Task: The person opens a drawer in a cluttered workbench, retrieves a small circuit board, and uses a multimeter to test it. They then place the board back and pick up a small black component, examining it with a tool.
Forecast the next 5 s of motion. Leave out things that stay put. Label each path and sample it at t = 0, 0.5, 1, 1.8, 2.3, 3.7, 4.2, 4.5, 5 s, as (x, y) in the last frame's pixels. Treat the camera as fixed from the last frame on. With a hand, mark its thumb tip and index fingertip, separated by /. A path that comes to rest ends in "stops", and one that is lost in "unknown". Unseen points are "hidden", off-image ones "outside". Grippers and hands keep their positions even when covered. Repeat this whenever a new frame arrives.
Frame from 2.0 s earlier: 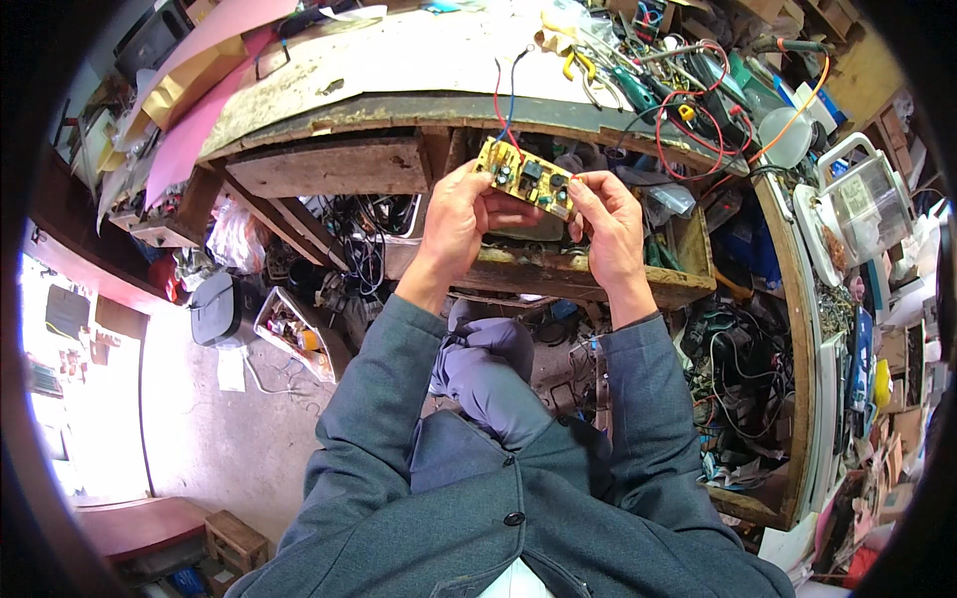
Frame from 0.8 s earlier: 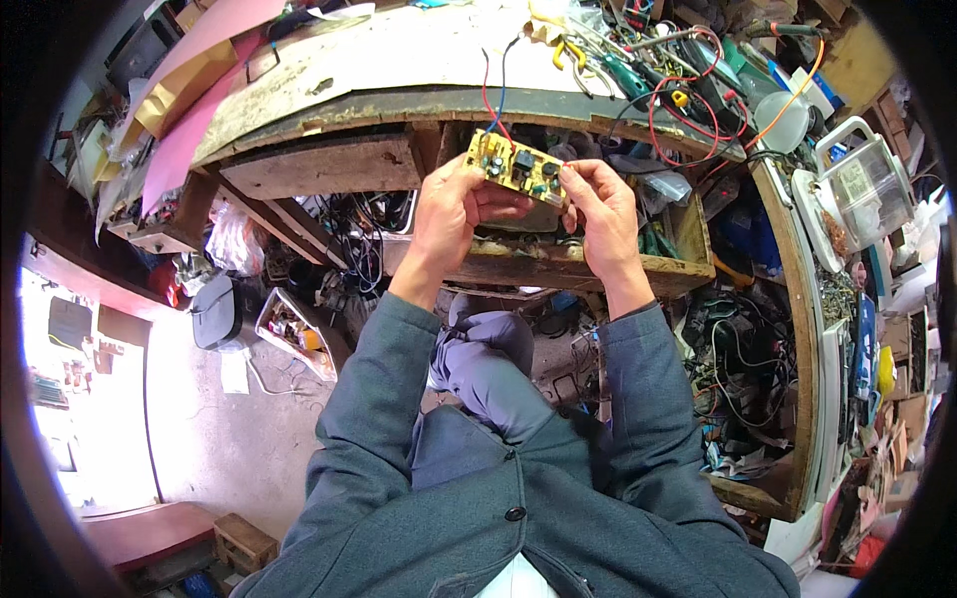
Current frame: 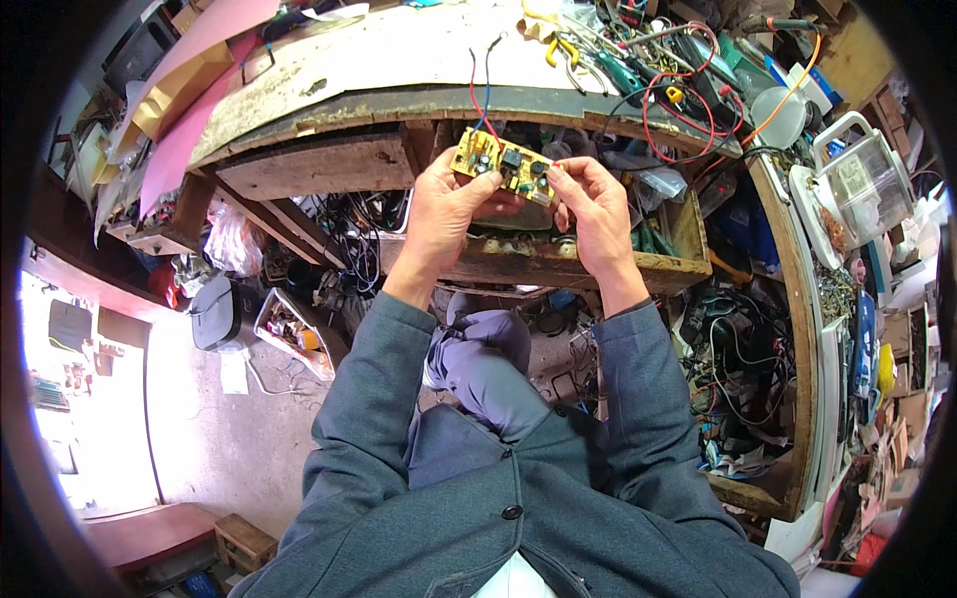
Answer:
pair of red and black multimeter probes: (658, 36) (658, 36) (658, 36) (658, 36) (658, 36) (658, 36) (649, 27) (696, 15) (684, 55)
left hand: (496, 173)/(496, 151) (494, 172)/(495, 150) (484, 164)/(493, 151) (496, 169)/(471, 133) (491, 173)/(490, 139) (494, 164)/(475, 146) (508, 167)/(489, 146) stops
right hand: (554, 169)/(550, 175) (556, 169)/(550, 173) (554, 172)/(550, 175) (536, 185)/(546, 167) (527, 203)/(542, 175) (667, 64)/(650, 60) outside/(647, 13) outside/(690, 3) (681, 67)/(681, 61)

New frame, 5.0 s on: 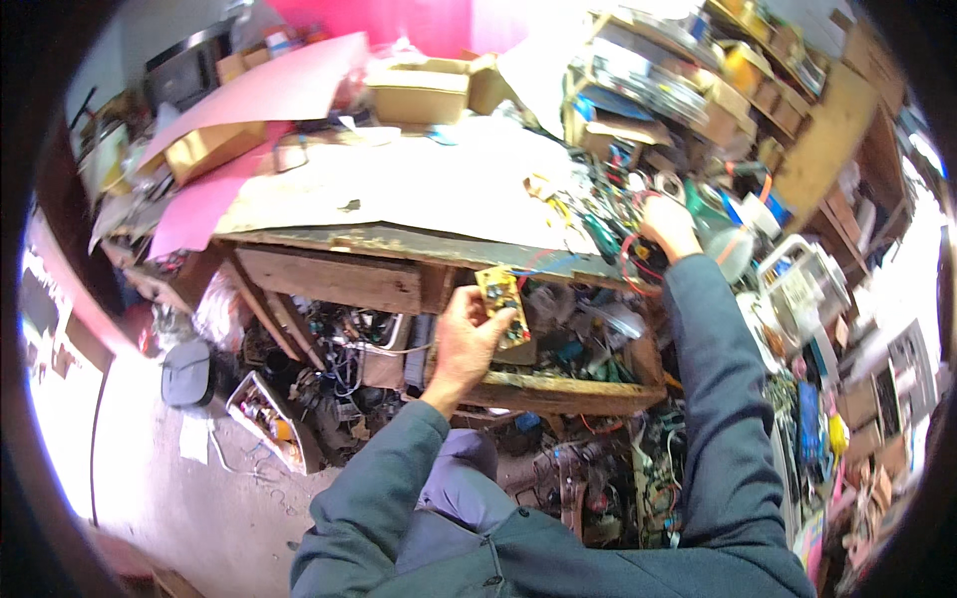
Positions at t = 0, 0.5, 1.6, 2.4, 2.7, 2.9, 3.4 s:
pair of red and black multimeter probes: (652, 206) (669, 169) (662, 162) (588, 295) (575, 300) (579, 305) (554, 312)
right hand: (649, 217)/(649, 211) (664, 186)/(666, 182) (648, 167)/(652, 175) (600, 286)/(598, 281) (591, 286)/(576, 280) (585, 293)/(579, 284) (547, 293)/(545, 293)

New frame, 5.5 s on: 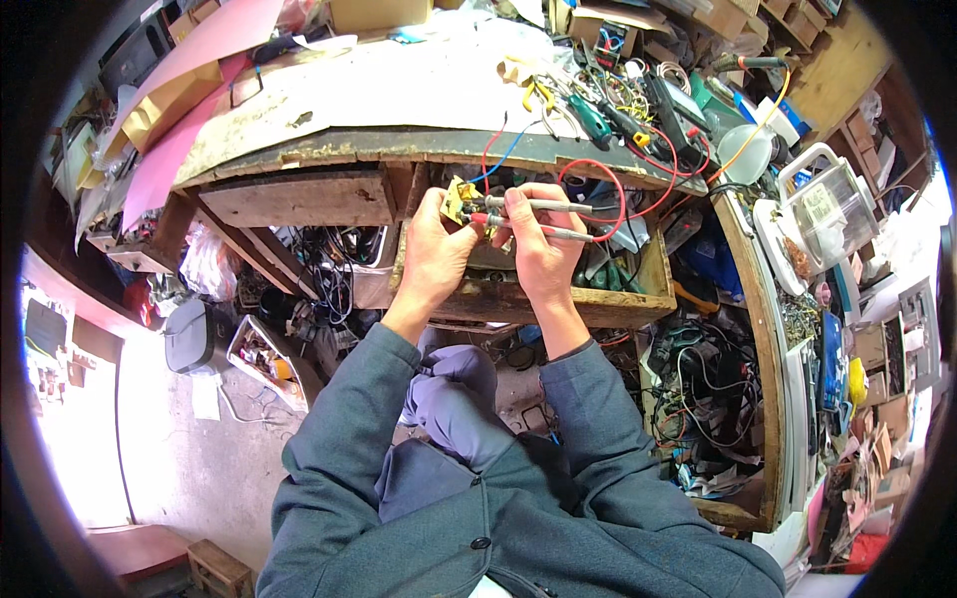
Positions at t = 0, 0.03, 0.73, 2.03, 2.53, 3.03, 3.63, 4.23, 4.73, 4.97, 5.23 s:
small circuit board with red and blue wires: (465, 205) (466, 204) (456, 205) (463, 203) (458, 204) (464, 203) (476, 211) stops
pair of red and black multimeter probes: (534, 217) (535, 217) (529, 216) (536, 218) (530, 218) (534, 218) (565, 211) (559, 211) stops
right hand: (511, 196)/(513, 197) (512, 195)/(514, 197) (506, 197)/(507, 199) (508, 198)/(509, 201) (502, 198)/(503, 201) (512, 196)/(512, 200) (556, 181)/(551, 187) (545, 184)/(543, 190) stops

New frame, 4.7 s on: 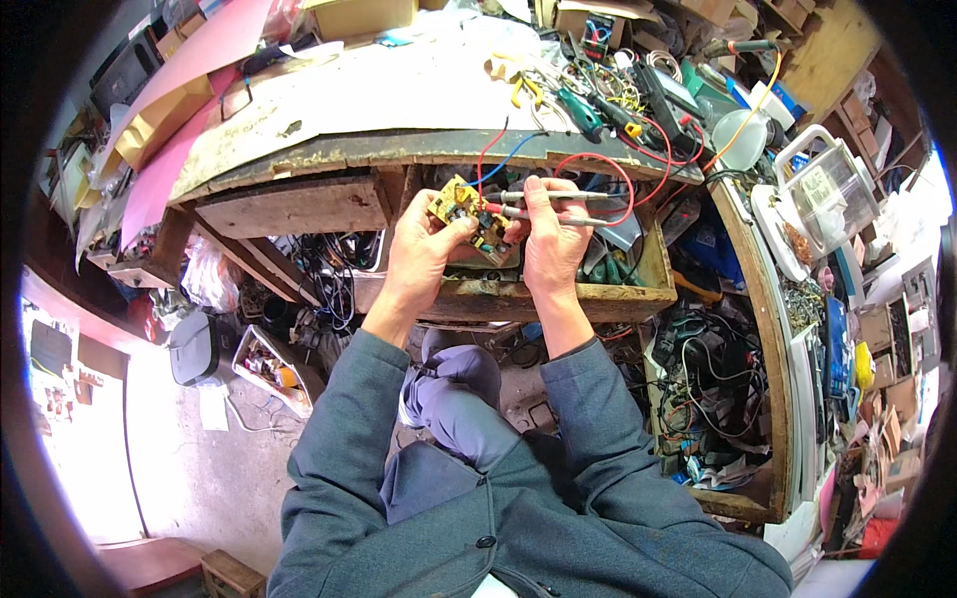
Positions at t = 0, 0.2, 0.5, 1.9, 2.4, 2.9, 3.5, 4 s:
small circuit board with red and blue wires: (471, 217) (468, 218) (466, 216) (440, 214) (448, 213) (448, 209) stops
pair of red and black multimeter probes: (549, 208) (547, 207) (544, 206) (567, 205) (533, 223) (530, 231) (494, 252) (498, 250)
left hand: (472, 218)/(463, 202) (472, 218)/(463, 203) (468, 217)/(459, 203) (440, 200)/(437, 185) (451, 202)/(444, 184) (455, 195)/(446, 180) (466, 211)/(453, 180) (471, 218)/(453, 180)
right hand: (534, 180)/(533, 188) (533, 180)/(534, 188) (530, 180)/(531, 190) (570, 179)/(565, 180) (500, 202)/(502, 200) (489, 209)/(498, 203) (461, 235)/(470, 215) (464, 228)/(473, 211)

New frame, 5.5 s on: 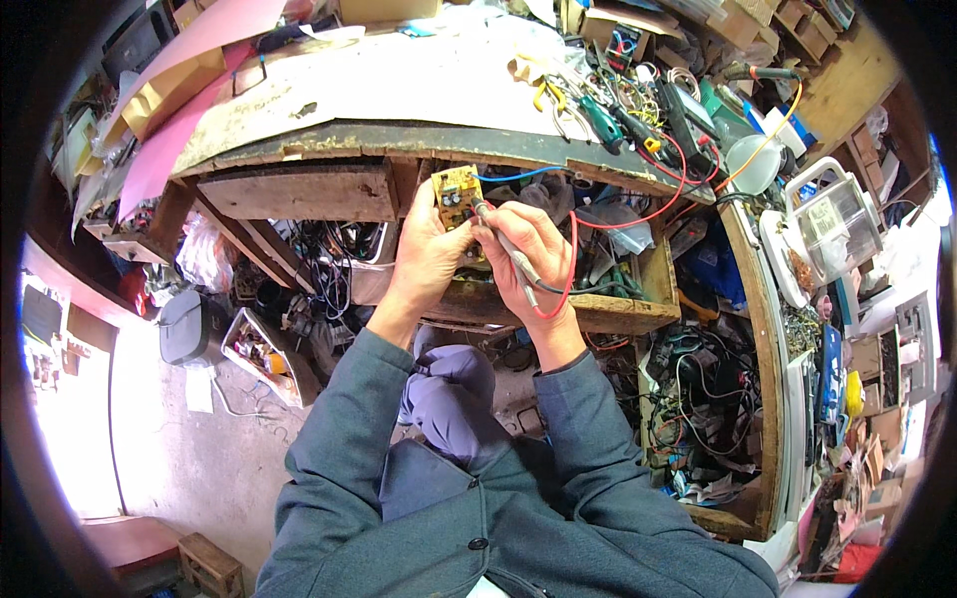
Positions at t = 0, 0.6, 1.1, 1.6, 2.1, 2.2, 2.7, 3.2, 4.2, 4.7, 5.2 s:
small circuit board with red and blue wires: (458, 200) (461, 201) (465, 205) (477, 218) (455, 204) (454, 201) (449, 195) (462, 202) (465, 201) (452, 208) (466, 199)
pair of red and black multimeter probes: (511, 256) (512, 254) (520, 249) (545, 234) (561, 224) (567, 224) (567, 222) (543, 228) (548, 229) (571, 220) (587, 218)
left hand: (484, 213)/(469, 179) (488, 217)/(473, 180) (485, 218)/(473, 176) (452, 197)/(474, 174) (425, 183)/(462, 178) (424, 183)/(462, 178) (419, 180)/(460, 171) (433, 181)/(473, 181) (443, 182)/(472, 180) (444, 183)/(442, 179) (442, 175)/(456, 190)
right hand: (478, 229)/(491, 213) (480, 224)/(493, 212) (488, 219)/(499, 212) (511, 204)/(516, 203) (544, 200)/(544, 198) (550, 199)/(548, 198) (573, 200)/(562, 200) (522, 215)/(520, 212) (521, 217)/(516, 215) (579, 196)/(564, 197) (603, 196)/(588, 192)

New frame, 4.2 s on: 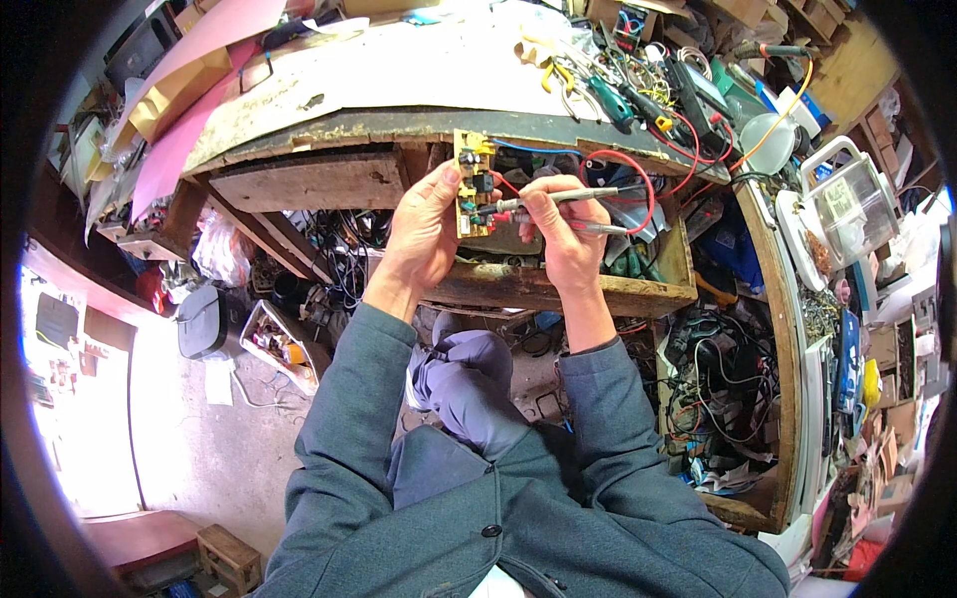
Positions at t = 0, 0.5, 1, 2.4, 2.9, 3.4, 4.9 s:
small circuit board with red and blue wires: (476, 184) (462, 191) (477, 182) (465, 109) (482, 119) stops
pair of red and black multimeter probes: (559, 209) (583, 199) (599, 197) (591, 196) (597, 161) (561, 101) (565, 112)
left hand: (452, 165)/(482, 162) (453, 166)/(452, 163) (451, 158)/(467, 173) (453, 116)/(432, 108) (472, 134)/(448, 117) (469, 144)/(432, 111) (470, 142)/(426, 110)
right hand: (531, 198)/(526, 196) (590, 176)/(575, 176) (614, 175)/(599, 171) (595, 172)/(584, 169) (585, 133)/(575, 132) (539, 78)/(536, 83) (538, 91)/(534, 95)

